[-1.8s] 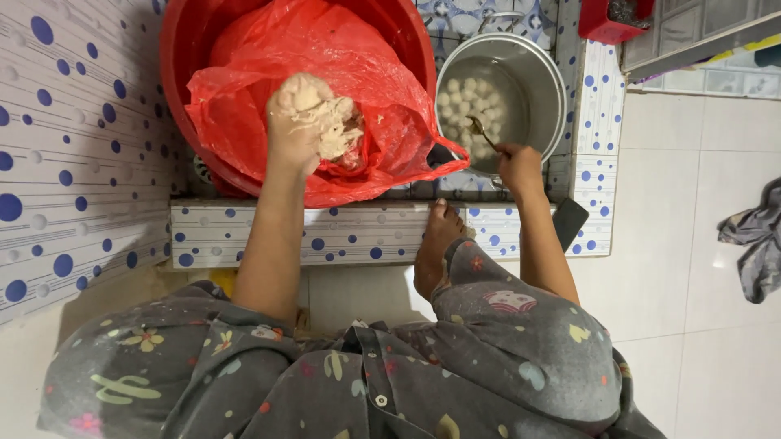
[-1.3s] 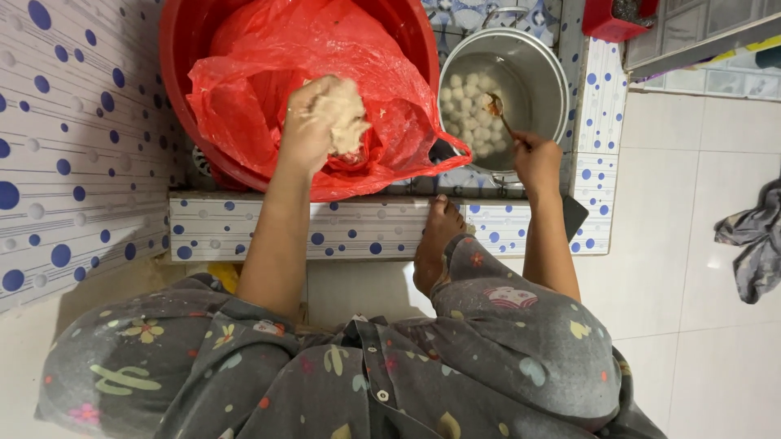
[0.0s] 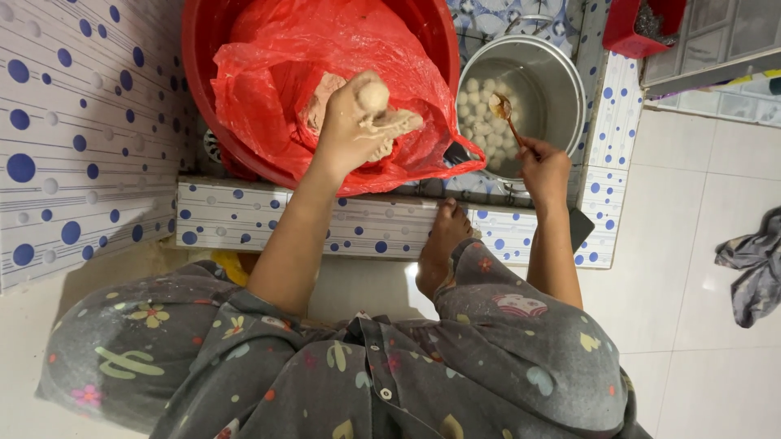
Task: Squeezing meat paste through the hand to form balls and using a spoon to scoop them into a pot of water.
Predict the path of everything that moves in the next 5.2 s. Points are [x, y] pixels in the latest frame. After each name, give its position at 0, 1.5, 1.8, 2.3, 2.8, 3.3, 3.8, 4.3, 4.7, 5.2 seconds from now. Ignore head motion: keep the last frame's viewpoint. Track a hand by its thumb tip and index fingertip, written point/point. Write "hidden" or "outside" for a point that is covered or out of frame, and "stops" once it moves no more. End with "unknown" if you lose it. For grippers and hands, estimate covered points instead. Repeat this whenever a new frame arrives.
gold metal spoon: [510, 123] [436, 105] [409, 118] [450, 119] [505, 110] [418, 155] [428, 156] stops
handful of beige meat paste: [382, 119] [382, 127] [376, 128] [366, 118] [373, 118] [366, 112] [369, 114] [381, 123] [373, 120] [379, 118]
beige meatball: [372, 95] [377, 107] [372, 104] [431, 97] hidden hidden hidden hidden hidden hidden
left hand: [409, 123]/[389, 106] [417, 123]/[394, 119] [411, 110]/[400, 112] [376, 123]/[374, 115] [388, 116]/[378, 120] [356, 69]/[368, 61] [381, 88]/[385, 93] [403, 115]/[390, 114] [398, 93]/[391, 115] [414, 118]/[376, 127]
right hand: [525, 148]/[519, 139] [482, 148]/[469, 126] [450, 155]/[434, 140] [480, 151]/[468, 137] [517, 135]/[512, 127] [444, 172]/[433, 162] [459, 176]/[447, 164] [453, 185]/[439, 173] stops

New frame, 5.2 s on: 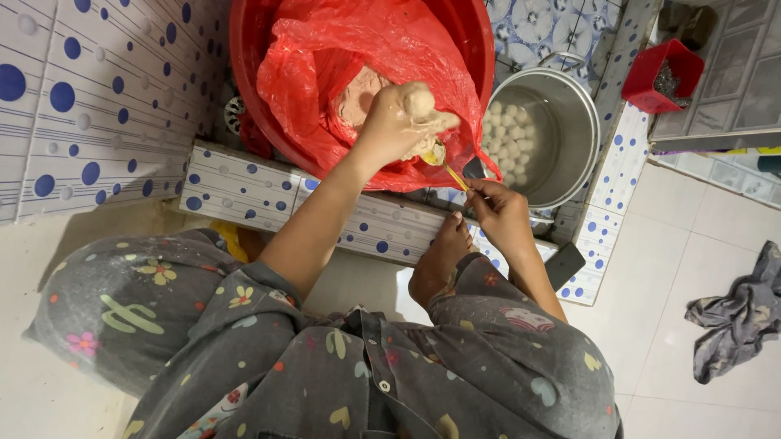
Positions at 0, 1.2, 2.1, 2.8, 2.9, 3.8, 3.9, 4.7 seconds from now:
gold metal spoon: [448, 168] [447, 169] [474, 114] [446, 148] [478, 139] [453, 165] [437, 171] [463, 166]
handful of beige meat paste: [420, 119] [420, 120] [425, 132] [401, 131] [404, 124] [414, 124] [418, 124] [406, 114]
beige meatball: [419, 101] [417, 103] [427, 115] [432, 129] [467, 117] hidden hidden hidden
left hand: [452, 125]/[416, 127] [451, 124]/[446, 96] [455, 139]/[442, 124] [413, 133]/[414, 128] [416, 132]/[410, 128] [434, 96]/[426, 83] [434, 111]/[432, 103] [438, 112]/[422, 109]
right hand: [471, 193]/[464, 183] [470, 194]/[464, 183] [504, 163]/[493, 140] [471, 178]/[465, 165] [497, 172]/[493, 163] [480, 189]/[469, 174] [464, 188]/[455, 179] [489, 194]/[480, 180]

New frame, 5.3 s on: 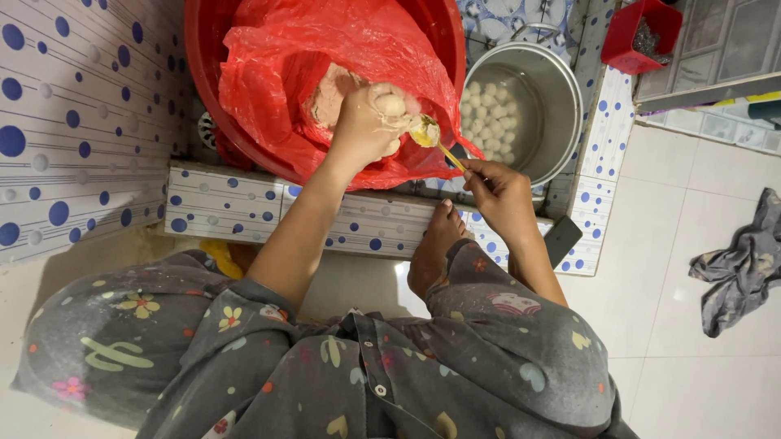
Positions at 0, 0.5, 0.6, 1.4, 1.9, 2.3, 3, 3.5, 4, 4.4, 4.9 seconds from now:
gold metal spoon: [441, 146] [441, 146] [441, 146] [453, 136] [428, 113] [414, 143] [507, 116] [414, 166] [433, 155] [441, 148] [409, 179]
handful of beige meat paste: [390, 122] [392, 118] [391, 118] [389, 115] [390, 133] [375, 128] [379, 118] [397, 121] [360, 101] [344, 92] [381, 112]
beige meatball: [389, 105] [388, 104] [388, 104] [386, 102] [389, 111] [394, 125] hidden hidden hidden hidden hidden
left hand: [410, 122]/[415, 110] [422, 103]/[405, 121] [426, 121]/[418, 106] [426, 125]/[414, 98] [415, 118]/[402, 123] [393, 131]/[392, 120] [401, 109]/[388, 119] [413, 124]/[420, 109] [368, 72]/[373, 73] [372, 83]/[363, 76] [404, 98]/[401, 102]
right hand: [468, 174]/[461, 163] [467, 174]/[460, 162] [468, 174]/[460, 163] [479, 167]/[472, 154] [465, 156]/[452, 140] [444, 169]/[437, 155] [514, 141]/[511, 133] [437, 176]/[428, 171] [465, 178]/[456, 166] [468, 177]/[462, 164] [443, 198]/[430, 187]

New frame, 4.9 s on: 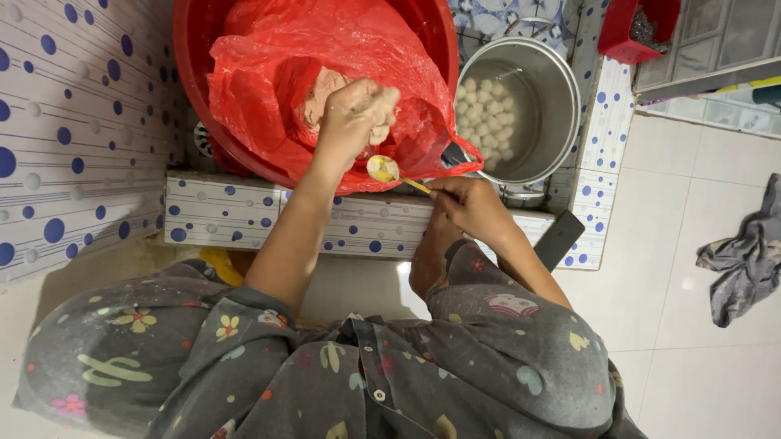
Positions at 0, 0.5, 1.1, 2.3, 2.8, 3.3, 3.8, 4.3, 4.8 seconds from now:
gold metal spoon: [404, 179] [408, 176] [410, 172] [412, 136] [495, 114] [510, 98] [393, 140] [386, 140] [372, 140]
handful of beige meat paste: [372, 113] [380, 122] [378, 125] [378, 135] [368, 120] [369, 117] [349, 113] [342, 102] [345, 106]
beige meatball: hidden [379, 104] [373, 106] [384, 119] [482, 93] hidden hidden hidden hidden
left hand: [395, 98]/[391, 102] [420, 124]/[394, 121] [404, 124]/[389, 125] [406, 127]/[398, 129] [383, 120]/[377, 125] [397, 109]/[371, 120] [364, 85]/[364, 78] [354, 72]/[351, 80] [320, 68]/[354, 74]
right hand: [440, 196]/[426, 187] [438, 194]/[426, 186] [437, 191]/[428, 182] [436, 164]/[425, 154] [507, 134]/[504, 127] [517, 129]/[513, 118] [420, 171]/[410, 155] [418, 175]/[401, 151] [433, 173]/[408, 154]

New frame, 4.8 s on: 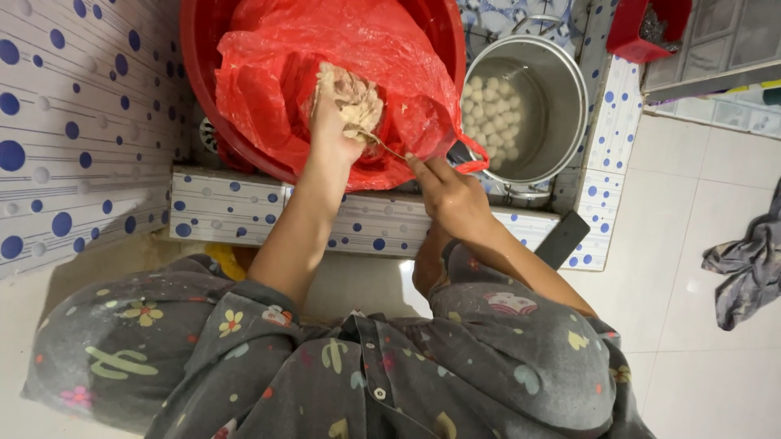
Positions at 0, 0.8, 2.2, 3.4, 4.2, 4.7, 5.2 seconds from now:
gold metal spoon: [377, 140] [439, 117] [448, 120] [438, 108] [473, 129] [506, 124] [497, 129]
handful of beige meat paste: [350, 106] [356, 102] [381, 108] [388, 119] [373, 122] [372, 105] [356, 106]
beige meatball: hidden hidden hidden [383, 105] [459, 105] hidden hidden
left hand: [326, 68]/[360, 74] [358, 71]/[362, 68] [409, 106]/[388, 122] [420, 124]/[407, 105] [388, 120]/[386, 124] [390, 121]/[381, 114] [375, 124]/[359, 96]
right hand: [437, 173]/[413, 154] [466, 156]/[460, 139] [470, 154]/[464, 140] [473, 151]/[466, 130] [490, 160]/[485, 153] [517, 156]/[514, 142] [509, 155]/[504, 144]

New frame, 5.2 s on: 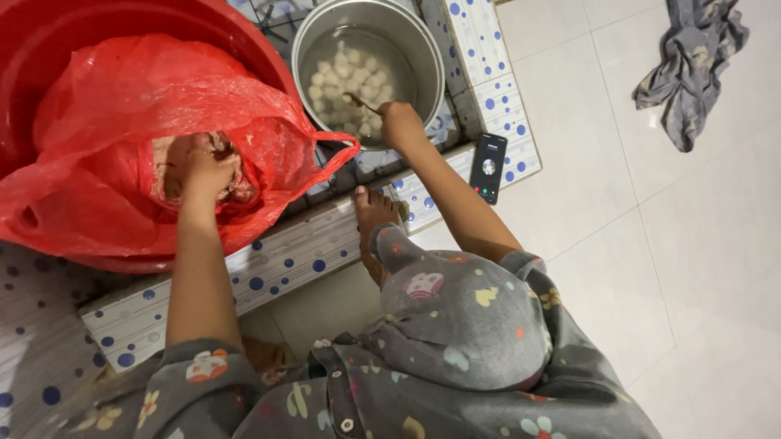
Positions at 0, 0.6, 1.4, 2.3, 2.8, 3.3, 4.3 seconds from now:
gold metal spoon: [364, 105] [366, 107] [361, 109] [310, 148] stops
handful of beige meat paste: [215, 161] [229, 174] [208, 174] [191, 177] [181, 184] [188, 184] [178, 187]
left hand: [243, 167]/[212, 149] [262, 180]/[257, 181] [243, 183]/[206, 144] [180, 154]/[174, 131] [207, 157]/[182, 166] [204, 157]/[188, 152] [202, 159]/[167, 198]
right hand: [389, 123]/[379, 114] [389, 125]/[379, 115] [389, 127]/[382, 122] [343, 171]/[334, 162] stops

